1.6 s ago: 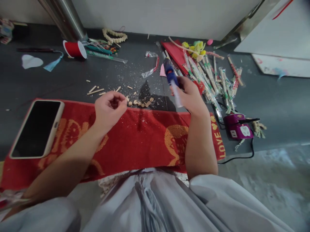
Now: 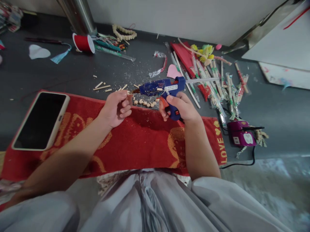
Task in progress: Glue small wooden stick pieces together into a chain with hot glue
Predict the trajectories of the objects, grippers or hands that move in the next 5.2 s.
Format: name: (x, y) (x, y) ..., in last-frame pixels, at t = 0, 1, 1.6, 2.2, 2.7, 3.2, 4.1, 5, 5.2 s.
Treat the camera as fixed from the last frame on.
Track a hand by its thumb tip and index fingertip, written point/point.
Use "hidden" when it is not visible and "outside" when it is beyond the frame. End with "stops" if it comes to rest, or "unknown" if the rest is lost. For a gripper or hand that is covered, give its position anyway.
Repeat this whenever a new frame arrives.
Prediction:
blue hot glue gun: (166, 88) (171, 88) (172, 88) (175, 86) (172, 94) (170, 99) (180, 102) stops
small glued wooden stick bundle: (129, 93) (130, 94) (131, 94) (131, 93) (126, 89) (128, 90) (124, 88) (137, 98) (138, 99)
left hand: (132, 93)/(123, 99) (132, 96)/(125, 100) (133, 95)/(124, 100) (132, 94)/(127, 98) (129, 88)/(127, 92) (127, 92)/(128, 93) (124, 90)/(125, 91) (137, 101)/(135, 100) (138, 101)/(136, 100)
right hand: (164, 97)/(163, 110) (165, 98)/(167, 110) (167, 98)/(168, 111) (171, 96)/(169, 109) (177, 101)/(174, 92) (180, 103)/(174, 91) (136, 93)/(136, 97) (150, 103)/(148, 98) (150, 103)/(149, 99)

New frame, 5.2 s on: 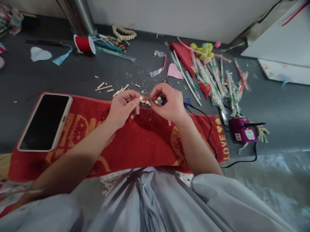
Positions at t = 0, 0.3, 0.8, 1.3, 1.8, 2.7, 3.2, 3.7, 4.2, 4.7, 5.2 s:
small glued wooden stick bundle: (140, 98) (140, 98) (143, 99) (144, 100) (144, 100) (144, 101) (145, 102) (147, 103) (146, 103) (145, 101) (146, 107)
left hand: (141, 100)/(139, 100) (140, 99)/(139, 100) (142, 101)/(141, 102) (143, 102)/(142, 103) (145, 104)/(141, 104) (142, 104)/(141, 102) (142, 107)/(144, 105) (144, 108)/(144, 108) (143, 106)/(145, 105) (145, 102)/(141, 102) (150, 108)/(142, 108)
right hand: (153, 102)/(151, 98) (151, 101)/(154, 97) (149, 101)/(153, 99) (147, 103)/(150, 101) (148, 103)/(151, 100) (145, 101)/(147, 103) (147, 103)/(147, 105) (147, 103)/(148, 106) (146, 104)/(148, 106) (147, 104)/(143, 99) (145, 110)/(143, 108)

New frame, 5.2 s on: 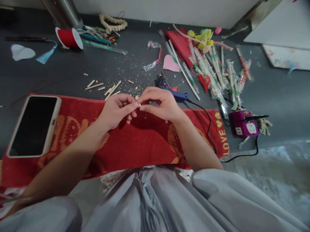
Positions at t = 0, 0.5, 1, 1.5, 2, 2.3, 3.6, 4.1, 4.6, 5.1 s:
left hand: (142, 106)/(135, 107) (143, 107)/(137, 108) (145, 109)/(138, 108) (144, 108)/(137, 105) (142, 108)/(135, 106) (140, 114)/(137, 112) (143, 113)/(138, 110) (145, 111)/(138, 110) (142, 110)/(138, 108) (137, 104)/(134, 102)
right hand: (137, 109)/(136, 107) (137, 110)/(140, 107) (138, 109)/(139, 106) (139, 104)/(143, 105) (136, 110)/(141, 104) (137, 114)/(135, 111) (137, 113)/(138, 109) (137, 113)/(138, 109) (137, 111)/(138, 108) (172, 84)/(170, 87)

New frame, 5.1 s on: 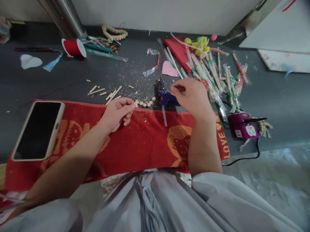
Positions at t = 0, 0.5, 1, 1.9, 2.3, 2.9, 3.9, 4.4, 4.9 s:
blue hot glue gun: (166, 97) (165, 97) (176, 71) (160, 87) (161, 88) (162, 87) stops
small glued wooden stick bundle: (136, 105) (135, 104) (131, 100) (122, 93) (124, 94) (125, 95) stops
left hand: (137, 109)/(133, 107) (137, 108)/(133, 106) (132, 104)/(129, 103) (123, 94)/(119, 98) (126, 97)/(121, 99) (126, 100)/(122, 99) stops
right hand: (170, 88)/(169, 91) (171, 102)/(170, 95) (171, 83)/(165, 83) (157, 98)/(157, 109) (157, 99)/(162, 112) (159, 99)/(164, 111) (160, 100)/(163, 110) (161, 99)/(165, 111) (162, 98)/(166, 111)

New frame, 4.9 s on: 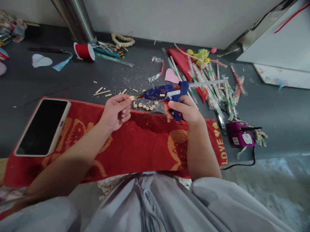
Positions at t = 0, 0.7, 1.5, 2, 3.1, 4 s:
small glued wooden stick bundle: (132, 98) (130, 95) (127, 93) (129, 95) (140, 104) (141, 105)
left hand: (133, 102)/(129, 102) (131, 97)/(128, 98) (129, 96)/(128, 97) (130, 98)/(128, 99) (141, 108)/(137, 107) (143, 111)/(137, 108)
right hand: (167, 103)/(169, 115) (182, 103)/(175, 93) (140, 97)/(142, 96) (144, 98)/(142, 97) (144, 107)/(143, 107) (144, 107)/(144, 109)

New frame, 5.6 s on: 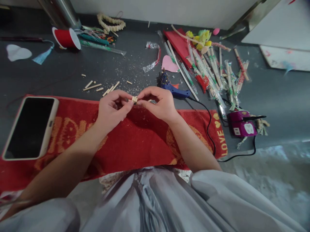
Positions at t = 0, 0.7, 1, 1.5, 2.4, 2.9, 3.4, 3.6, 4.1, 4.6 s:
left hand: (133, 102)/(132, 101) (132, 104)/(134, 100) (133, 104)/(135, 100) (137, 101)/(130, 102) (139, 103)/(131, 106) (139, 102)/(131, 105) (136, 104)/(132, 104) (137, 105)/(133, 105) (138, 105)/(134, 105) (137, 101)/(131, 102)
right hand: (136, 101)/(136, 101) (136, 103)/(136, 103) (136, 104)/(136, 102) (138, 99)/(137, 101) (139, 100)/(139, 104) (140, 99)/(138, 103) (135, 104)/(133, 100) (135, 105)/(132, 102) (133, 108)/(134, 102) (138, 102)/(142, 93)

